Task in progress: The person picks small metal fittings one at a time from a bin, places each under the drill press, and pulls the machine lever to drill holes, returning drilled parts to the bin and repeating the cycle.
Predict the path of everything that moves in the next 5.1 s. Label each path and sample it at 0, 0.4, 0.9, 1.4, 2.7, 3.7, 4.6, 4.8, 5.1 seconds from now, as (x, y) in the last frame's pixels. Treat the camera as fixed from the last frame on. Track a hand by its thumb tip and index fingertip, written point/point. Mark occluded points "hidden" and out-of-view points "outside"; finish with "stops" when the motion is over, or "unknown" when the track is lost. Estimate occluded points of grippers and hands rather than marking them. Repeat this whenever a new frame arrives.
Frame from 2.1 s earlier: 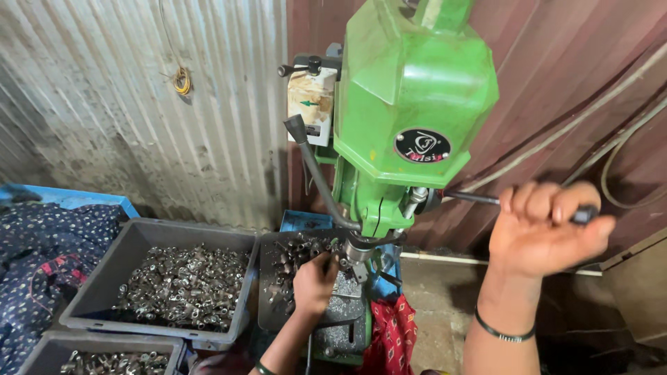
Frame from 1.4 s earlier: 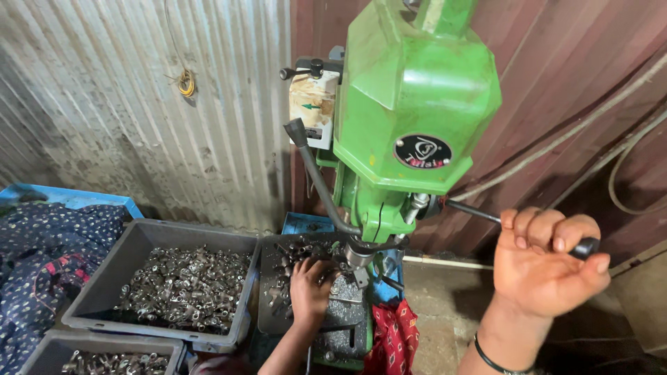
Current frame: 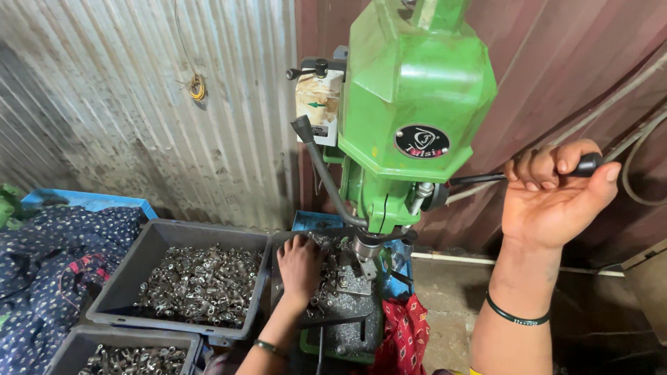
drill press feed lever with black knob: (521, 174) (521, 175) (523, 176) (522, 175) (524, 179) (503, 247) (525, 170) stops
small metal fitting: hidden (314, 248) (346, 266) (348, 267) (345, 259) (343, 260) hidden hidden hidden
left hand: (322, 251)/(313, 245) (325, 251)/(321, 243) (350, 270)/(344, 260) (353, 270)/(345, 263) (341, 260)/(337, 259) (346, 267)/(341, 257) (310, 259)/(305, 251) (313, 270)/(306, 256) (331, 268)/(336, 260)
right hand: (621, 174)/(558, 186) (620, 172)/(557, 185) (623, 174)/(557, 187) (617, 174)/(557, 186) (640, 191)/(570, 193) (581, 291)/(540, 280) (625, 170)/(563, 187) stops

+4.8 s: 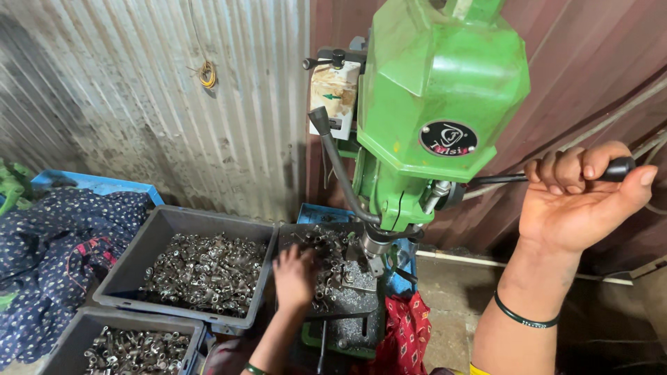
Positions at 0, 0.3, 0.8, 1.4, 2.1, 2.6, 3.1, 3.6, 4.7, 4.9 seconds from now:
drill press feed lever with black knob: (546, 176) (544, 176) (542, 178) (543, 193) (514, 251) (538, 170) (538, 171) (509, 252) (539, 180) (538, 181)
small metal fitting: hidden hidden (322, 253) (350, 262) (350, 257) (348, 257) (355, 261) (353, 258) hidden hidden
left hand: (319, 264)/(312, 249) (337, 262)/(342, 255) (343, 257)/(335, 241) (357, 266)/(350, 255) (355, 263)/(342, 252) (345, 259)/(343, 254) (354, 267)/(350, 258) (349, 264)/(349, 254) (319, 231)/(323, 225) (318, 236)/(323, 226)
right hand: (653, 180)/(582, 193) (651, 182)/(580, 192) (652, 180)/(578, 193) (644, 215)/(573, 222) (583, 309)/(540, 293) (643, 166)/(575, 179) (641, 170)/(572, 184) (570, 310)/(534, 296) (640, 188)/(570, 195) (640, 187)/(569, 196)

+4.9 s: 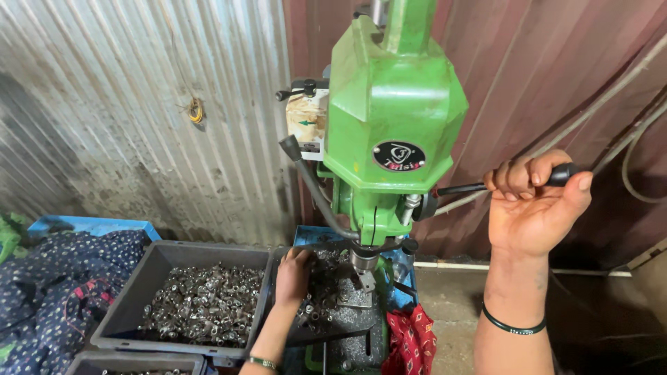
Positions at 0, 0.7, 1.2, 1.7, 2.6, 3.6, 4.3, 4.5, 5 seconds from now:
drill press feed lever with black knob: (504, 184) (505, 187) (497, 239) (495, 257) (505, 172) (502, 244) (514, 194) stops
small metal fitting: hidden hidden hidden hidden hidden hidden hidden (320, 289) (344, 277)
left hand: (311, 257)/(314, 247) (337, 285)/(337, 273) (342, 284)/(341, 273) (343, 281)/(343, 271) (344, 288)/(342, 279) (346, 280)/(338, 272) (333, 310)/(323, 298) (331, 295)/(328, 284) (350, 282)/(345, 272)
right hand: (594, 183)/(536, 196) (599, 185)/(535, 197) (571, 271)/(529, 270) (564, 308)/(525, 297) (597, 156)/(540, 176) (589, 287)/(538, 270) (609, 201)/(547, 213) (603, 202)/(544, 213) (602, 204)/(541, 217)

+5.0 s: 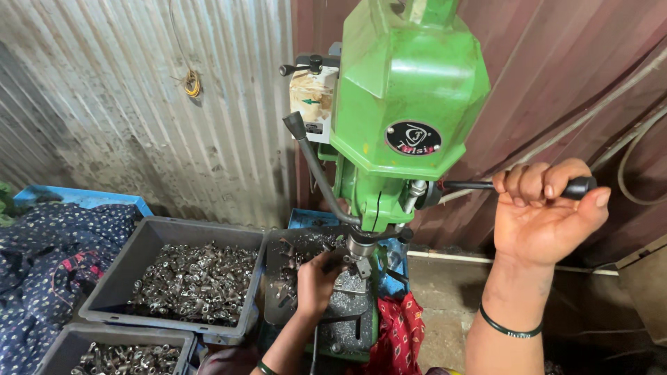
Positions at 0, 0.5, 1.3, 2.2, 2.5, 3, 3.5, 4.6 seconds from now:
drill press feed lever with black knob: (516, 186) (496, 246) (520, 176) (498, 248) (498, 244) (528, 164) stops
left hand: (345, 267)/(340, 257) (343, 267)/(339, 256) (336, 269)/(333, 260) (343, 264)/(335, 254) (345, 263)/(337, 255) (285, 252)/(275, 239) (321, 264)/(320, 250) (347, 271)/(340, 257)
right hand: (610, 201)/(545, 211) (558, 298)/(519, 288) (620, 179)/(551, 192) (567, 305)/(527, 287) (571, 298)/(526, 284) (609, 146)/(580, 168) (608, 149)/(579, 169) (606, 151)/(575, 171)

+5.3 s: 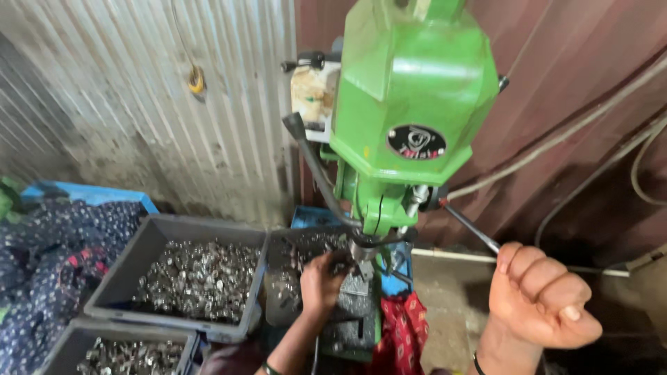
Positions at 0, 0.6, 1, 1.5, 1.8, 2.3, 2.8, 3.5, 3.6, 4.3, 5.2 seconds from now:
drill press feed lever with black knob: (507, 255) (532, 196) (533, 172) (523, 222) (505, 258) (523, 237) (533, 165) (528, 170) (528, 171) (528, 202) (532, 173)
small metal fitting: hidden hidden hidden hidden hidden hidden hidden (309, 258) (316, 259) (329, 266) hidden
left hand: (350, 269)/(345, 256) (341, 255)/(336, 258) (334, 268)/(334, 259) (341, 270)/(341, 260) (339, 267)/(338, 260) (341, 267)/(338, 260) (306, 274)/(303, 261) (327, 255)/(325, 248) (333, 255)/(329, 248) (337, 265)/(333, 255) (326, 250)/(320, 250)
right hand: (573, 312)/(542, 310) (630, 197)/(584, 212) (635, 154)/(584, 180) (615, 249)/(567, 258) (575, 317)/(545, 311) (612, 274)/(571, 267) (635, 153)/(582, 174) (630, 162)/(576, 180) (629, 162)/(576, 181) (621, 220)/(574, 227) (626, 173)/(576, 185)

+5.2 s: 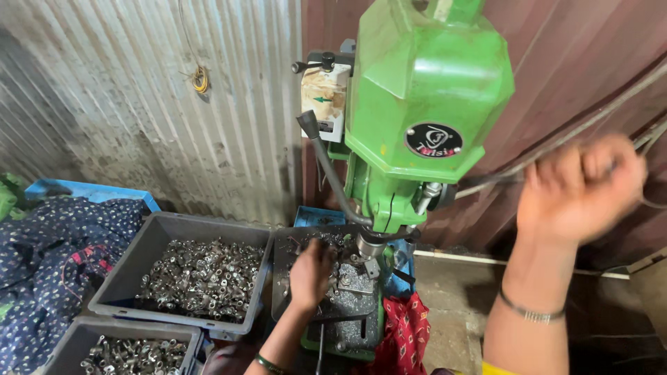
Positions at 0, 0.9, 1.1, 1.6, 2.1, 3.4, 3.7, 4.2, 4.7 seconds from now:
drill press feed lever with black knob: (538, 174) (525, 148) (528, 169) (506, 255) (537, 170) (530, 175) (524, 215) (506, 256) (533, 161)
left hand: (331, 249)/(325, 249) (351, 269)/(347, 262) (348, 266)/(348, 255) (342, 267)/(345, 256) (305, 254)/(302, 241) (350, 271)/(341, 257) (352, 267)/(343, 257) (353, 273)/(344, 259) (342, 259)/(340, 256)
right hand: (631, 174)/(581, 186) (621, 116)/(570, 140) (620, 169)/(574, 187) (573, 308)/(540, 303) (644, 168)/(581, 179) (634, 167)/(573, 181) (608, 247)/(562, 252) (575, 309)/(539, 304) (638, 146)/(577, 166)

